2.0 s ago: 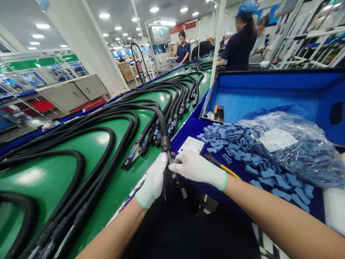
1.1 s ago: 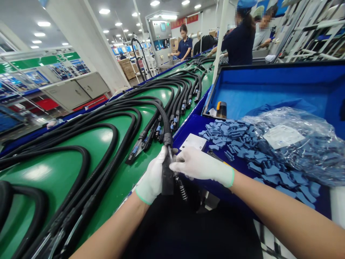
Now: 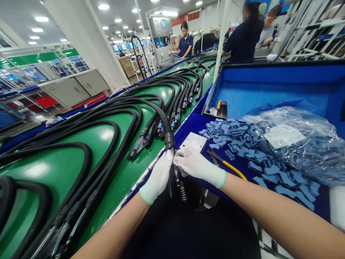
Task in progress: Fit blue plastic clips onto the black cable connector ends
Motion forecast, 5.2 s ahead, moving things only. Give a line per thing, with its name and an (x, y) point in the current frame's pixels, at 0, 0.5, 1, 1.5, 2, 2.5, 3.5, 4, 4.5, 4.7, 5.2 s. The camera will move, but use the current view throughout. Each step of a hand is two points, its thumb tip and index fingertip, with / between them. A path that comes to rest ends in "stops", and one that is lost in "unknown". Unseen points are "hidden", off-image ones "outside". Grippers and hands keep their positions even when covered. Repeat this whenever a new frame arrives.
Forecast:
black hose cable with connector: (167, 128) (168, 130) (152, 130) (148, 130) (143, 130) (144, 130) (165, 121) (191, 89) (194, 98) (191, 99) (192, 95)
blue plastic clip: hidden hidden hidden hidden hidden hidden hidden (210, 131) (205, 132) (196, 129) (189, 128)
left hand: (174, 151)/(181, 160) (177, 156)/(182, 159) (166, 144)/(169, 148) (164, 141)/(167, 146) (160, 141)/(164, 143) (159, 141)/(164, 143) (175, 133)/(170, 143) (193, 112)/(190, 111) (193, 117)/(189, 120) (192, 118)/(190, 119) (191, 114)/(189, 114)
right hand: (176, 160)/(180, 167) (175, 154)/(178, 160) (176, 170)/(173, 164) (173, 166)/(172, 160) (170, 166)/(167, 161) (169, 168)/(167, 162) (183, 164)/(181, 165) (216, 141)/(213, 139) (205, 137)/(200, 135) (195, 134)/(193, 136) (187, 135)/(192, 140)

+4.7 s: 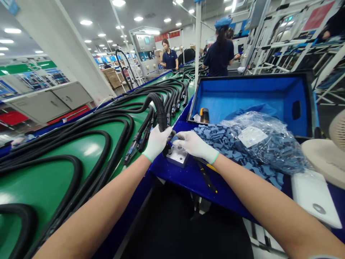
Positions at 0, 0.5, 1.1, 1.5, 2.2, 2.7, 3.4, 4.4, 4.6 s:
black hose cable with connector: (161, 115) (162, 112) (127, 146) stops
black hose cable with connector: hidden hidden (87, 183) (78, 181) (127, 138) (130, 139) (133, 137) (155, 110) (156, 113)
blue plastic clip: (175, 138) (169, 138) (103, 188) (103, 188) (103, 188) (103, 188) (103, 188) hidden hidden
left hand: (172, 128)/(171, 129) (170, 125)/(170, 125) (93, 198)/(94, 191) (88, 188)/(90, 190) (141, 146)/(145, 144) (144, 144)/(145, 147) (147, 142)/(146, 149) (172, 120)/(168, 120) (172, 123)/(168, 122)
right hand: (176, 143)/(175, 145) (169, 144)/(175, 149) (170, 149)/(170, 151) (164, 160)/(162, 161) (155, 188)/(148, 178) (158, 173)/(154, 169) (153, 177)/(153, 173) (197, 146)/(191, 145) (196, 146)/(192, 145)

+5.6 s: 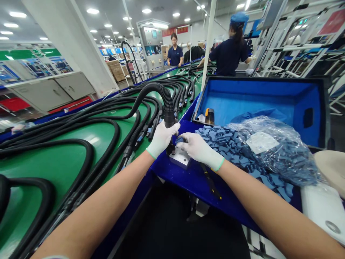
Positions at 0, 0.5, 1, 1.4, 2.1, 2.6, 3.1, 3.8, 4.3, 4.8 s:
black hose cable with connector: (169, 113) (169, 114) (167, 113) (125, 123) (112, 169) stops
black hose cable with connector: hidden hidden hidden hidden hidden (116, 149) (130, 141) (134, 141) (140, 138) (151, 129)
blue plastic clip: (180, 140) (175, 138) (173, 138) (127, 157) (96, 195) stops
left hand: (180, 125)/(177, 124) (179, 125)/(177, 125) (178, 124)/(177, 123) (137, 134)/(139, 136) unknown
right hand: (180, 145)/(178, 145) (174, 145)/(180, 148) (172, 145)/(176, 150) (174, 149)/(176, 152) (176, 152)/(175, 152) (154, 179)/(150, 166) (158, 178)/(153, 177) (158, 179)/(154, 174) (156, 181)/(155, 175) (182, 147)/(179, 147)

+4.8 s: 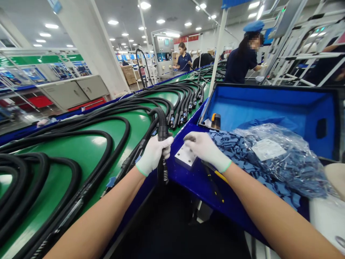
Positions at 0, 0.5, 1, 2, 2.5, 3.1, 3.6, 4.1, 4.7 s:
black hose cable with connector: (162, 128) (177, 114) (178, 117) (178, 114) (105, 164) (104, 184) stops
black hose cable with connector: hidden hidden hidden hidden hidden (89, 169) (144, 138) (146, 137) (150, 136)
blue plastic clip: hidden hidden (199, 138) (182, 140) (76, 200) (80, 220) stops
left hand: (175, 139)/(172, 139) (189, 124)/(185, 118) (188, 126)/(183, 124) (188, 125)/(183, 124) (106, 169)/(105, 167) (100, 177)/(94, 181) (155, 147)/(156, 145) (157, 145)/(157, 145) (161, 144)/(157, 148)
right hand: (188, 147)/(185, 147) (204, 143)/(203, 142) (203, 139)/(200, 137) (180, 146)/(185, 150) (182, 150)/(182, 150) (183, 150)/(181, 150) (157, 184)/(161, 177) (164, 176)/(162, 173) (161, 178)/(161, 174)

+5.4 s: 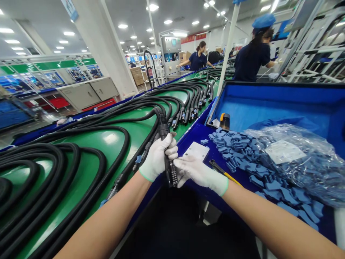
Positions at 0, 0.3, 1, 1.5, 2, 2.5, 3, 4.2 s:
black hose cable with connector: (163, 127) (174, 113) (185, 114) (190, 115) (136, 133) (119, 173) (119, 173) hidden
blue plastic clip: hidden hidden (205, 133) (191, 139) (127, 150) (98, 207) hidden hidden
left hand: (172, 135)/(175, 135) (187, 122)/(183, 127) unknown
right hand: (174, 160)/(174, 167) (209, 141)/(200, 135) (206, 136)/(202, 134) (189, 144)/(193, 149) (189, 147)/(190, 149) (188, 150)/(188, 149) (189, 149)/(187, 148) (192, 148)/(193, 149)

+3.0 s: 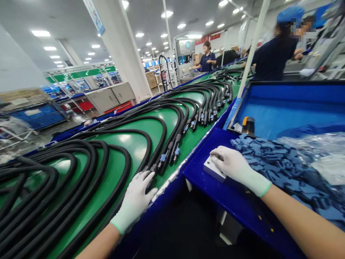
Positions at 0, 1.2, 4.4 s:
clear plastic bag of blue clips: (323, 155) (323, 155) outside
left hand: (155, 187)/(154, 173) (180, 157)/(178, 153) (183, 149)/(180, 138)
right hand: (215, 158)/(212, 156) (219, 157)/(220, 157) (332, 130)/(329, 131)

